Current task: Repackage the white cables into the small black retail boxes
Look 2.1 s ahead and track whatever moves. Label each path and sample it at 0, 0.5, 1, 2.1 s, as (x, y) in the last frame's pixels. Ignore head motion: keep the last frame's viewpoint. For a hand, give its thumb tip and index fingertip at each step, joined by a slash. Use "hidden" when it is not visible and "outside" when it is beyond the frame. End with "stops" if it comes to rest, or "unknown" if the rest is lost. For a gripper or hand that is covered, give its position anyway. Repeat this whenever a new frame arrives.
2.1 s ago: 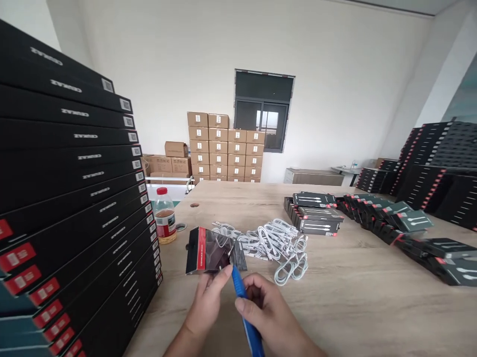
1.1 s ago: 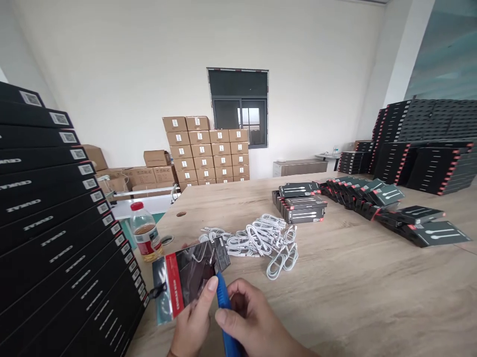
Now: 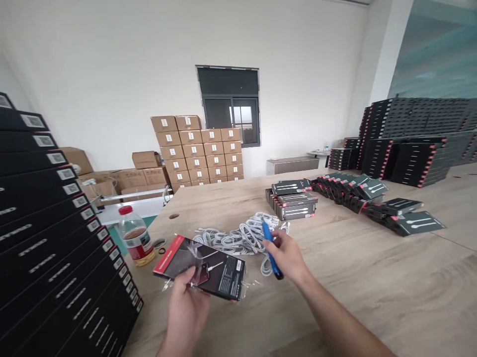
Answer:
blue utility knife: (271, 248) (309, 256) (347, 265) (347, 265)
small black retail box with red stripe: (201, 268) (210, 279) (209, 283) (213, 326)
clear plastic wrap: (209, 272) (217, 284) (223, 303) (272, 256)
left hand: (197, 264)/(197, 249) (199, 268)/(205, 256) (200, 263)/(205, 265) (237, 318)/(242, 278)
right hand: (268, 238)/(270, 238) (302, 245)/(310, 255) (228, 309)/(231, 333) (286, 235)/(292, 241)

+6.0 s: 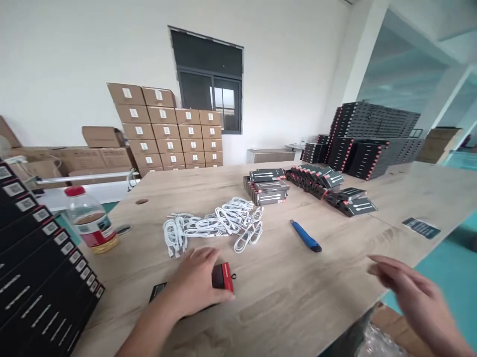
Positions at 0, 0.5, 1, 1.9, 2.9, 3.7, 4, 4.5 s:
small black retail box with red stripe: (192, 290) (168, 267) (179, 265) (184, 266) (165, 270) (165, 272) (157, 282) (155, 288)
black inner tray: hidden hidden hidden hidden hidden (217, 243) (220, 244) (222, 251)
coiled white cable: hidden hidden hidden hidden hidden (215, 246) (221, 246) (248, 224)
left hand: (231, 291)/(227, 250) (207, 272)/(211, 242) (207, 274)/(222, 242) (211, 274)/(223, 244) (198, 265)/(209, 237) (199, 261)/(204, 234) (195, 267)/(203, 238) (196, 276)/(204, 246)
right hand: (360, 254)/(349, 248) (213, 242)/(210, 247) (213, 266)/(205, 258) (218, 259)/(204, 252) (212, 250)/(205, 249) (229, 227)/(234, 235) (234, 230)/(236, 223) (253, 213)/(253, 214)

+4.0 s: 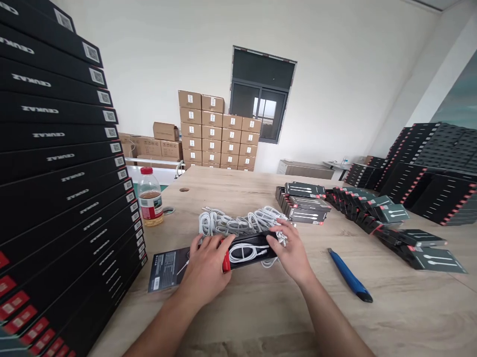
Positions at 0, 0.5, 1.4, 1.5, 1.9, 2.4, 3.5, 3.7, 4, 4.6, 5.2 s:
small black retail box with red stripe: (190, 267) (187, 272) (213, 263) (214, 263) (212, 266) (212, 266) (205, 258) (203, 261) (206, 262) (207, 261) (203, 264)
black inner tray: (251, 249) (252, 257) (251, 253) (252, 253) (251, 257) (251, 256) (251, 253) (250, 249) (247, 249) (244, 247) (238, 246)
coiled white cable: (251, 251) (282, 235) hidden hidden hidden hidden hidden hidden hidden hidden hidden
left hand: (223, 264)/(235, 237) (222, 274)/(234, 245) (245, 267)/(260, 240) (245, 267)/(259, 241) (243, 269)/(256, 246) (241, 271)/(244, 239) (233, 267)/(244, 237) (234, 266)/(243, 232) (237, 265)/(241, 230) (237, 261)/(247, 234) (234, 260)/(240, 230)
right hand: (268, 238)/(270, 232) (290, 225)/(289, 226) (258, 238)/(253, 250) (258, 238)/(254, 251) (257, 240)/(254, 252) (257, 243)/(255, 242) (262, 243)/(266, 256) (261, 241)/(263, 256) (254, 244)/(254, 252) (254, 246)/(248, 253) (249, 252)/(247, 254)

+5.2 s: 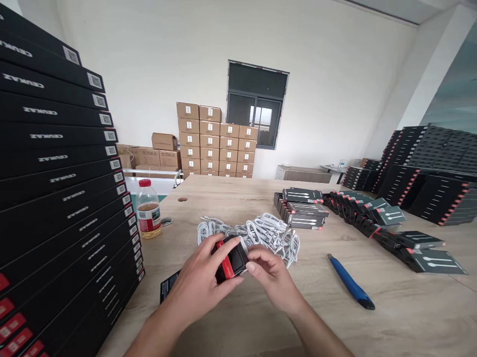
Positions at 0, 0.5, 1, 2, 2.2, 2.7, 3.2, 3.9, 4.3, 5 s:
small black retail box with red stripe: (201, 277) (205, 292) (204, 281) (206, 274) (206, 274) (210, 274) (215, 276) (207, 274) (225, 270) (226, 275)
black inner tray: (237, 257) (232, 250) (240, 258) (251, 271) (250, 275) (245, 277) (247, 281) (241, 267) (235, 257) (206, 247)
left hand: (233, 272)/(238, 240) (232, 271)/(232, 234) (231, 274)/(240, 242) (228, 277)/(261, 264) (227, 283)/(262, 268) (219, 292)/(253, 269) (220, 292)/(253, 272) (223, 279)/(245, 254) (238, 275)/(219, 231) (198, 236)/(211, 229)
right hand: (248, 263)/(245, 265) (246, 265)/(238, 261) (254, 256)/(254, 257) (254, 262)/(243, 258) (254, 265)/(242, 258) (252, 265)/(244, 253) (253, 265)/(249, 256) (250, 258)/(248, 261) (244, 290)/(251, 246) (227, 300)/(229, 253)

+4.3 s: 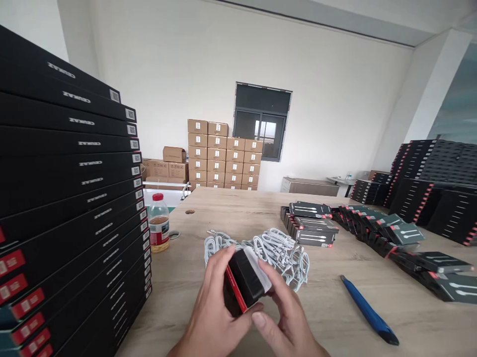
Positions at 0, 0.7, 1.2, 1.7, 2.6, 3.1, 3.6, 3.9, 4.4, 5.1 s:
small black retail box with red stripe: (237, 290) (237, 294) (244, 295) (250, 306) (245, 313) (250, 310) (263, 302) (266, 301) (242, 291) (202, 299)
black inner tray: (247, 276) (218, 264) (243, 269) (256, 267) (256, 271) (258, 268) (262, 263) (265, 265) (255, 256) (261, 260)
left hand: (250, 295)/(231, 247) (212, 253)/(222, 245) (229, 260)/(232, 256) (240, 284)/(239, 263) (234, 294)/(244, 271) (237, 285)/(253, 266) (242, 280)/(255, 263) (246, 286)/(258, 264) (245, 273)/(233, 242) (222, 291)/(234, 252)
right hand: (257, 312)/(263, 265) (239, 322)/(240, 271) (244, 302)/(242, 271) (259, 308)/(249, 285) (257, 311)/(248, 292) (264, 293)/(260, 263) (284, 269)/(280, 256) (286, 265)/(282, 259) (275, 271)/(271, 254) (285, 252)/(284, 257)

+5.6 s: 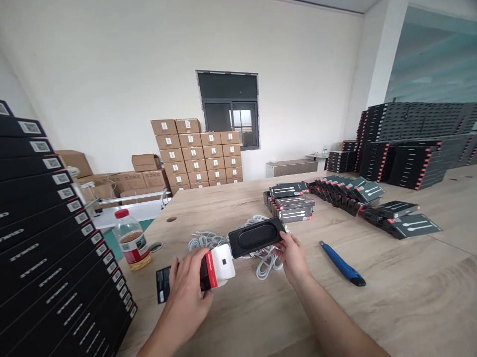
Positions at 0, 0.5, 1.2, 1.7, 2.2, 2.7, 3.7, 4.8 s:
small black retail box with red stripe: (190, 277) (195, 249) (195, 210) (157, 256) (182, 261) (205, 269) (224, 284) (227, 297)
black inner tray: (256, 237) (229, 267) (219, 266) (248, 229) (246, 241) (239, 249) hidden hidden
small round white tag: hidden hidden (237, 259) (263, 234) (257, 238) hidden hidden hidden
left hand: (200, 285)/(210, 252) (201, 256)/(204, 227) (206, 237)/(228, 230) (187, 256)/(198, 231) (203, 264)/(213, 234) (216, 273)/(226, 235) (232, 292)/(234, 264) (211, 276)/(209, 276)
right hand: (278, 230)/(283, 237) (245, 258)/(255, 260) (243, 257)/(246, 259) (270, 234)/(274, 244) (265, 237)/(265, 239) (251, 249)/(242, 240) (254, 252)/(252, 255) (246, 275)/(241, 268)

